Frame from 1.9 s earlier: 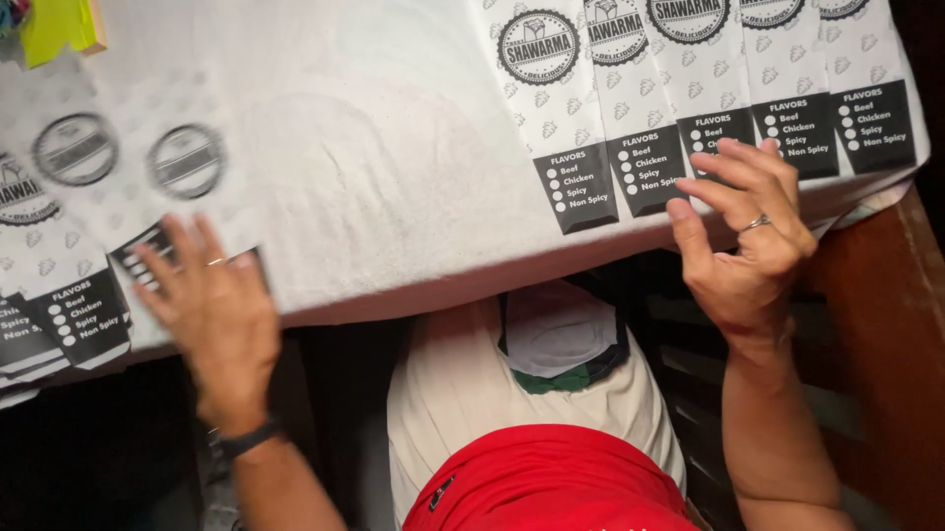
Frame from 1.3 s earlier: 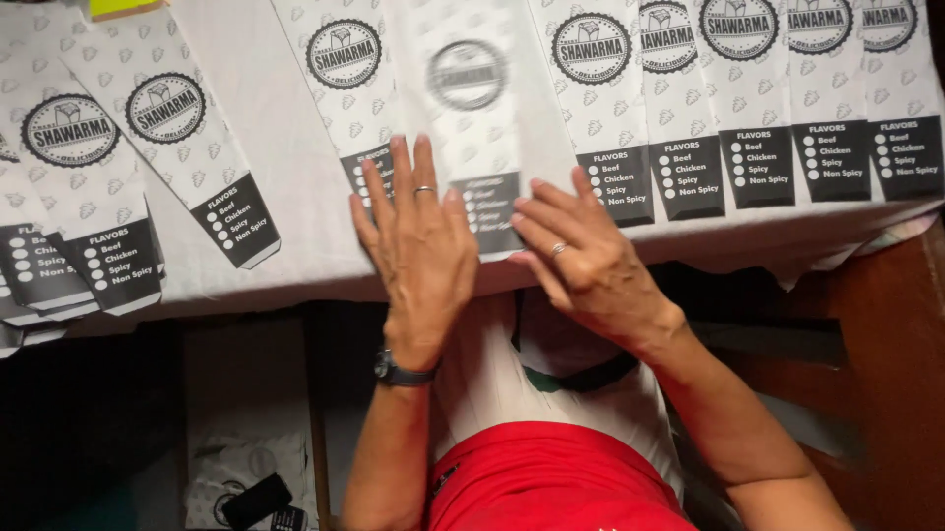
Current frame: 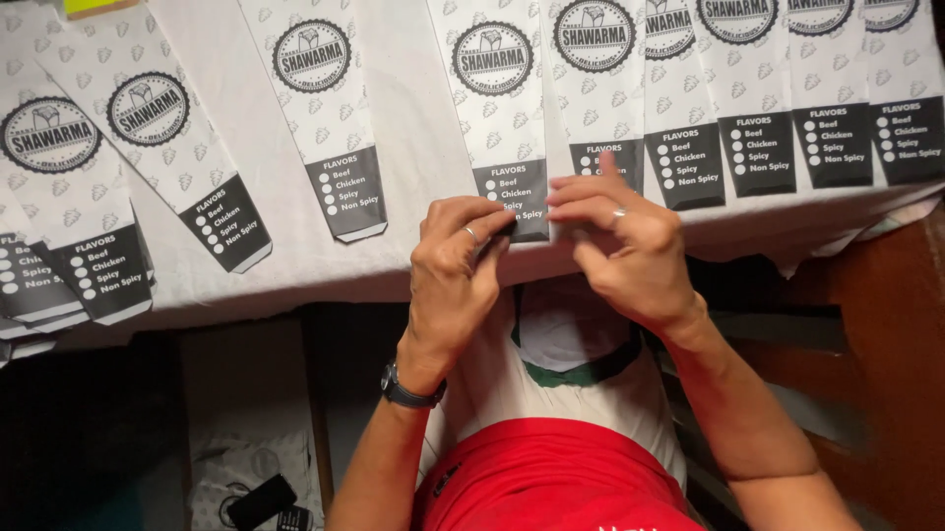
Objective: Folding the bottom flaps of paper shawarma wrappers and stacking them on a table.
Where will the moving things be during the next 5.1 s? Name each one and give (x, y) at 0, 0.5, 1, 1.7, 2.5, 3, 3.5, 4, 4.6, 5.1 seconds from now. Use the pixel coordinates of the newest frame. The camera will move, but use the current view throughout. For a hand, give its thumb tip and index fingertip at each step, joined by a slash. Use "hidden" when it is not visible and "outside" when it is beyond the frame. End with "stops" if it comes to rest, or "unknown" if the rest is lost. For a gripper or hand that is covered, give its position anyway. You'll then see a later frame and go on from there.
paper shawarma wrapper: (498, 103) (521, 102) (523, 102) (529, 101) (527, 101) (538, 101) stops
paper shawarma wrapper: (325, 103) (325, 103) (325, 103) (325, 103) (325, 103) (325, 103) (432, 102) (471, 98) (469, 109) (471, 107)
left hand: (499, 232)/(512, 213) (540, 233)/(553, 199) (543, 236)/(557, 201) (551, 237)/(567, 200) (518, 185)/(520, 164) (505, 186)/(509, 148) (504, 218)/(469, 180) (504, 249)/(494, 223) (488, 251)/(486, 232) (440, 236)/(463, 215)
right hand: (577, 226)/(552, 221) (623, 209)/(621, 193) (637, 209)/(635, 189) (627, 216)/(632, 191) (543, 241)/(537, 224) (542, 241)/(534, 221) (541, 241)/(536, 214) (539, 242)/(536, 216) (511, 247)/(517, 238) (512, 230)/(511, 228)

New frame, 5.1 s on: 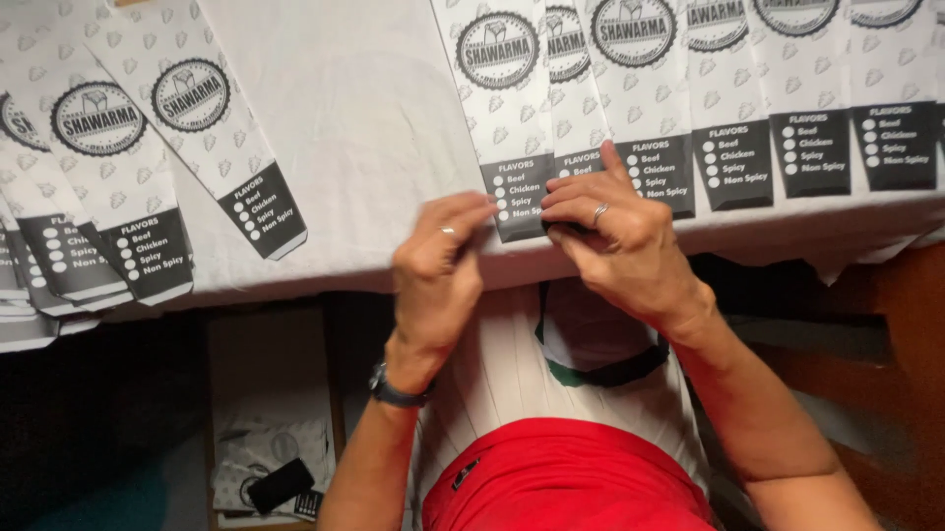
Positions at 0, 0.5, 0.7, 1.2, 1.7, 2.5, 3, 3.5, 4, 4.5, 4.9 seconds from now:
paper shawarma wrapper: (219, 137) (312, 110) (405, 99) (423, 107) (430, 106) (433, 109) (433, 109) (442, 113) stops
paper shawarma wrapper: (121, 165) (121, 165) (121, 165) (121, 165) (121, 165) (121, 165) (119, 164) (357, 122) (355, 126) (368, 124) (366, 126)
left hand: (472, 228)/(497, 207) (374, 251)/(389, 161) (443, 238)/(468, 166) (463, 246)/(455, 218) (462, 250)/(454, 229) (444, 236)/(442, 226) (211, 216)/(185, 187) (463, 212)/(410, 143) (390, 267)/(381, 251) (376, 260)/(377, 249) (368, 252)/(368, 235)
right hand: (545, 223)/(545, 222) (562, 225)/(536, 210) (559, 228)/(538, 212) (557, 230)/(530, 214) (565, 231)/(526, 214) (481, 234)/(473, 230) (484, 234)/(460, 227) (497, 234)/(471, 220) (427, 258)/(413, 243) (412, 247)/(419, 261) (406, 241)/(409, 243)

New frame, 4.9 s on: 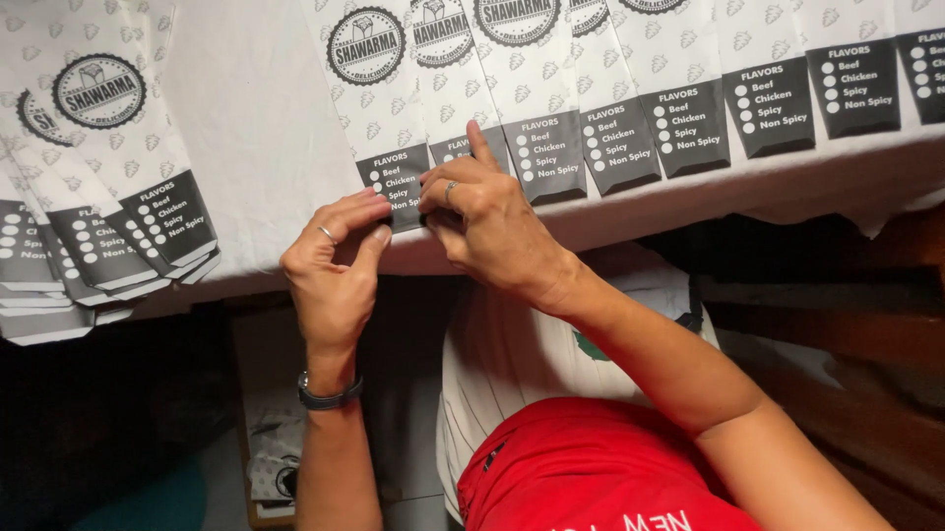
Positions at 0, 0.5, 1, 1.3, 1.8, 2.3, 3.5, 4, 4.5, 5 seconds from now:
paper shawarma wrapper: hidden (197, 129) (311, 93) (316, 101) (314, 109) (317, 108) (328, 108) stops
paper shawarma wrapper: (125, 140) (125, 140) (125, 140) (125, 140) (125, 140) (125, 140) (268, 124) (264, 120) (258, 123) (257, 116)
left hand: (387, 224)/(387, 206) (306, 194)/(258, 149) (307, 224)/(310, 191) (330, 241)/(329, 226) (344, 250)/(332, 233) (335, 229)/(322, 227) (325, 224)/(301, 190) (290, 216)/(279, 178) (292, 250)/(269, 230) (290, 254)/(269, 227)
right hand: (425, 211)/(428, 212) (440, 213)/(405, 209) (436, 202)/(410, 213) (437, 206)/(420, 220) (348, 235)/(364, 232) (364, 218)/(370, 223) (362, 223)/(367, 232) (360, 222)/(364, 225) (358, 222)/(358, 224) (286, 246)/(304, 244)

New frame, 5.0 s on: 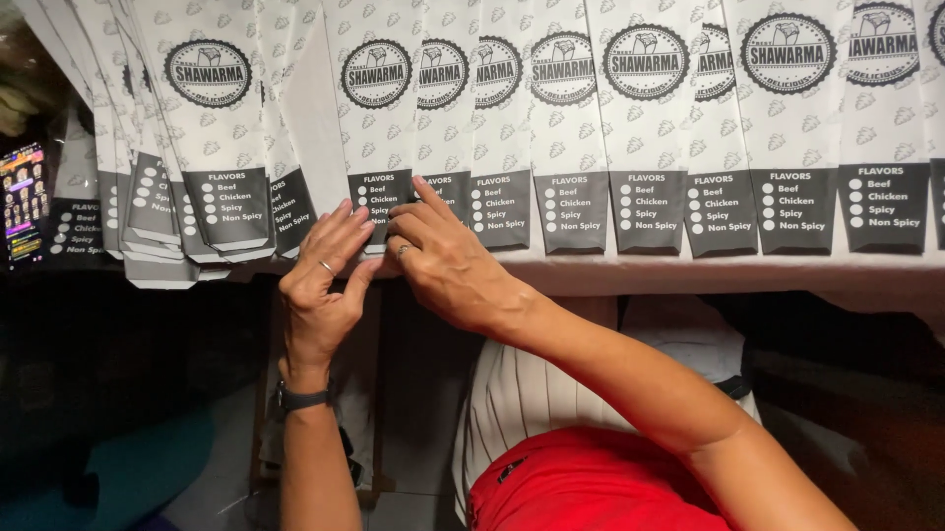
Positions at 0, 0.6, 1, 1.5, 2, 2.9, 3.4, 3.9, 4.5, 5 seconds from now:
paper shawarma wrapper: hidden hidden hidden (310, 104) (313, 135) (313, 135) (313, 135) (321, 138) stops
left hand: (386, 255)/(375, 228) (376, 238)/(368, 234) (344, 225)/(354, 217) (342, 229)/(337, 196) (308, 191)/(281, 163) (262, 180)/(187, 160) (297, 181)/(283, 138) (311, 213)/(314, 214) (324, 256)/(320, 235) (320, 252)/(313, 243)
right hand: (384, 248)/(399, 248) (399, 234)/(401, 238) (411, 237)/(397, 244) (418, 246)/(398, 247) (410, 247)/(396, 251) (372, 268)/(337, 240) (384, 271)/(338, 243) (384, 266)/(336, 241) (396, 241)/(369, 233) (341, 238)/(344, 243)

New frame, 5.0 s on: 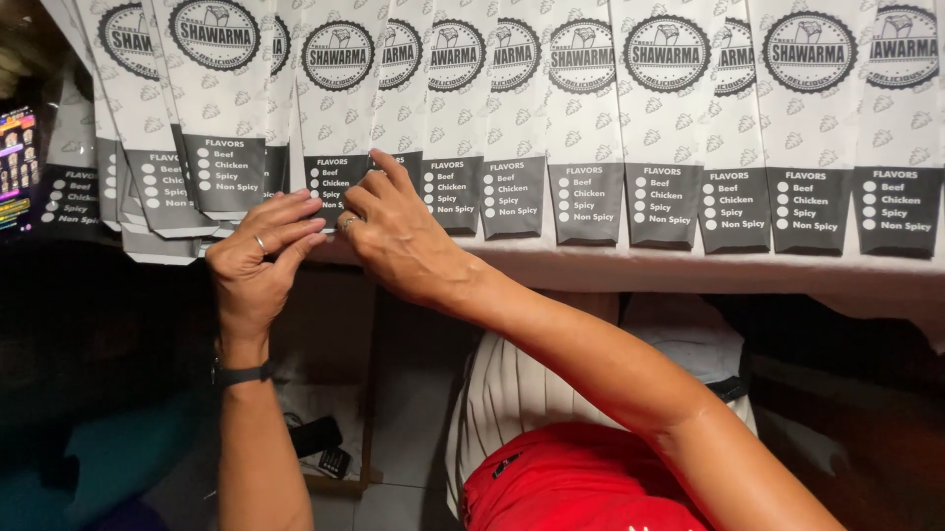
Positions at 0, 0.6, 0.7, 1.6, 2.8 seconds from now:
left hand: (329, 231)/(323, 221) (300, 215)/(326, 210) (288, 233)/(325, 206) (924, 142)/(870, 175) (906, 148)/(877, 179)
right hand: (350, 218)/(353, 224) (354, 236)/(352, 228) (351, 223)/(343, 220) outside outside

